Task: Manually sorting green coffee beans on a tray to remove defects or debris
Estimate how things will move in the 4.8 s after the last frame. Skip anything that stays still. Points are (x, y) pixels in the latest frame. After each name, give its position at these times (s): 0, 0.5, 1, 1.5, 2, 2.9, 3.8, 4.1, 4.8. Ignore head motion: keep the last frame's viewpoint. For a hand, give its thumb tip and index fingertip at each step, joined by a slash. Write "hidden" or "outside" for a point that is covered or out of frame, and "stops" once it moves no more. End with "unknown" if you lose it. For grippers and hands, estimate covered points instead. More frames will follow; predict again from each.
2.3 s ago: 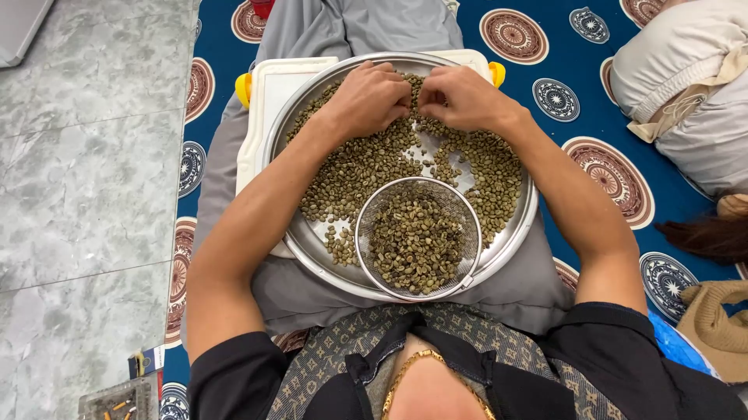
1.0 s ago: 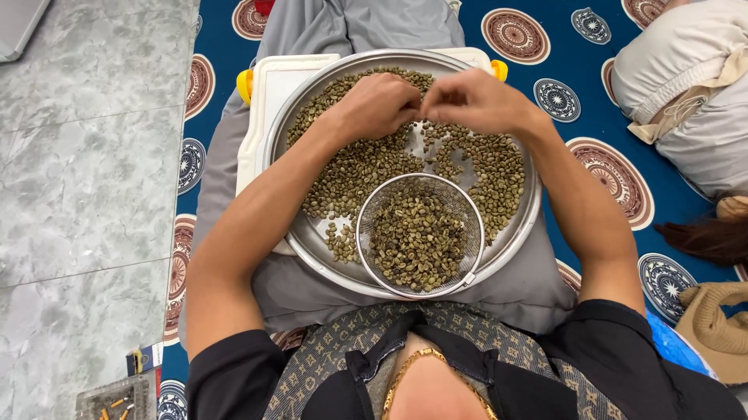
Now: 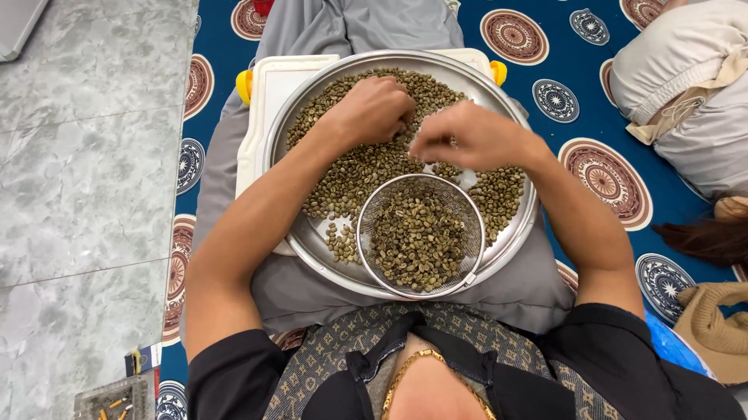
left hand: (401, 117)/(400, 121) (396, 102)/(398, 107) (418, 125)/(415, 115) (404, 95)/(408, 99) (432, 112)/(426, 108) (431, 172)/(430, 171) (419, 96)/(421, 99) (434, 179)/(440, 173) (416, 115)/(413, 114)
right hand: (423, 158)/(416, 159) (432, 112)/(422, 107) (440, 132)/(439, 130) (446, 112)/(446, 105) (441, 127)/(433, 119) (436, 111)/(444, 108) (443, 118)/(440, 110) (419, 137)/(425, 126) (438, 104)/(444, 108)

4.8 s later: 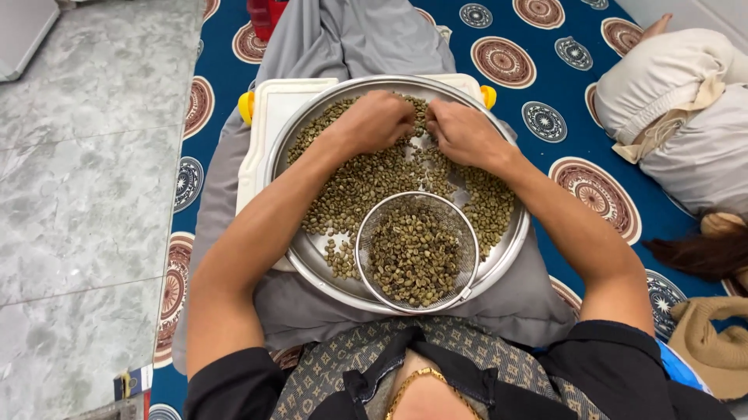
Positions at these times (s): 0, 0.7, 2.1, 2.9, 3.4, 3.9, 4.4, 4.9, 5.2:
left hand: (409, 130)/(406, 129) (414, 120)/(408, 126) (401, 131)/(410, 132) (413, 148)/(412, 147) (423, 146)/(420, 139) (412, 138)/(407, 137) (432, 143)/(434, 148) (418, 132)/(415, 127) (418, 126)/(416, 126)
right hand: (430, 119)/(436, 123) (427, 124)/(434, 124) (439, 127)/(439, 131) (437, 133)/(436, 134) (437, 138)/(442, 134) (450, 114)/(445, 113) (442, 138)/(442, 137) (438, 125)/(437, 125) (443, 139)/(433, 141)

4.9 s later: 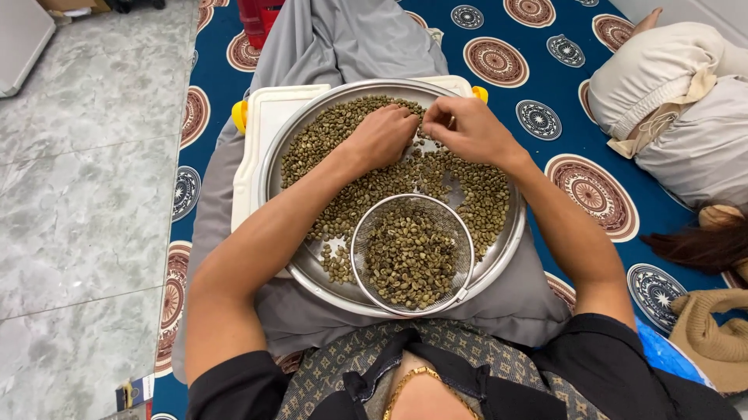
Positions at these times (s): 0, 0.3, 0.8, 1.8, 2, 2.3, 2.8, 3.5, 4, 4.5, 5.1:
left hand: (411, 135)/(408, 131) (411, 130)/(408, 130) (437, 187)/(440, 190) (405, 135)/(399, 134) (402, 135)/(397, 135) (403, 135)/(402, 137) (397, 136)/(397, 138) (407, 130)/(405, 133) (396, 126)/(398, 130) (398, 144)/(393, 138) (391, 130)/(386, 125)
right hand: (429, 128)/(429, 128) (433, 143)/(424, 144) (438, 145)/(438, 147) (429, 143)/(430, 141) (427, 151)/(430, 150) (429, 147)/(436, 143) (429, 142)/(434, 145) (425, 150)/(429, 144) (432, 128)/(440, 105) (424, 121)/(421, 119) (423, 123)/(424, 120)

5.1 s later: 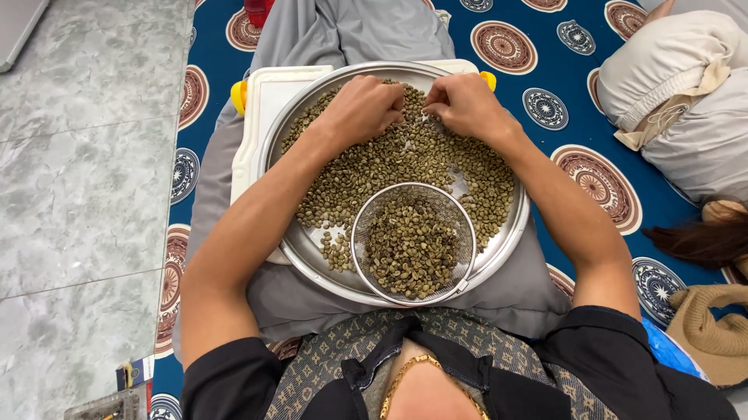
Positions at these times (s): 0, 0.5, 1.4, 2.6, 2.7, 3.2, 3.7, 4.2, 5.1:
left hand: (398, 116)/(393, 111) (415, 122)/(414, 120) (433, 161)/(433, 163) (404, 110)/(389, 112) (401, 110)/(392, 106) (419, 128)/(414, 130) (409, 147)/(410, 137) (395, 110)/(397, 113) (401, 108)/(393, 107)
right hand: (431, 110)/(432, 107) (440, 109)/(438, 100) (440, 125)/(446, 122) (429, 155)/(422, 151) (432, 160)/(420, 155) (429, 139)/(428, 135) (426, 134)/(435, 128) (435, 154)/(434, 154) (432, 115)/(440, 109)

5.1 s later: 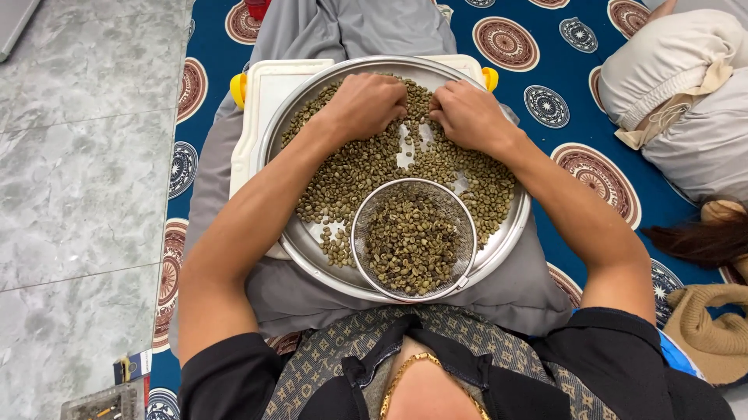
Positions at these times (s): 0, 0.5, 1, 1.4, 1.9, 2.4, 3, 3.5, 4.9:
left hand: (402, 106)/(393, 105) (403, 105)/(394, 105) (404, 94)/(398, 97) (397, 149)/(397, 115) (386, 104)/(385, 102) (379, 95)/(378, 97) (383, 140)/(384, 139) (381, 107)/(386, 107) (391, 104)/(394, 102)
right hand: (433, 113)/(440, 107) (431, 112)/(439, 111) (431, 122)/(433, 115) (418, 115)/(406, 90) (413, 112)/(413, 110) (411, 107)/(408, 107) (398, 134)/(400, 119) (406, 94)/(411, 96) (415, 111)/(416, 102)

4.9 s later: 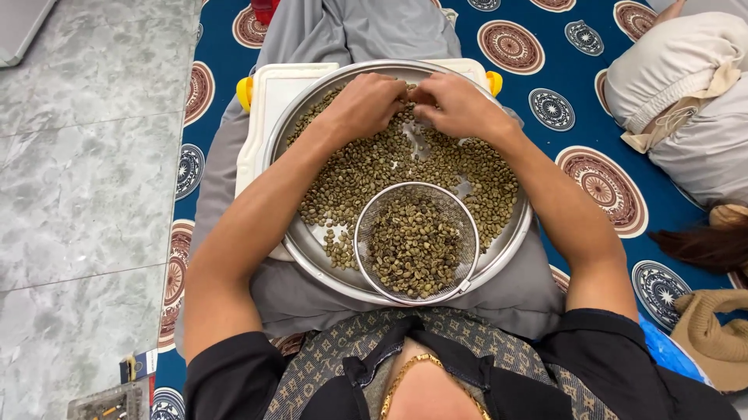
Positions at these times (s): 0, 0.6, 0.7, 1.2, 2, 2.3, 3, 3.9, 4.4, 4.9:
left hand: (395, 104)/(399, 102) (405, 112)/(406, 97) (408, 100)/(407, 99) (413, 131)/(406, 112) (394, 99)/(407, 94) (404, 104)/(414, 101) (390, 156)/(402, 140) (417, 118)/(419, 117) (380, 87)/(381, 94) (386, 119)/(385, 114)
right hand: (419, 111)/(420, 103) (426, 112)/(422, 110) (428, 111)/(420, 109) (431, 122)/(431, 115) (445, 98)/(436, 89) (459, 125)/(453, 113) (462, 127)/(448, 119) (448, 104)/(437, 97) (446, 150)/(428, 134) (406, 130)/(409, 111)

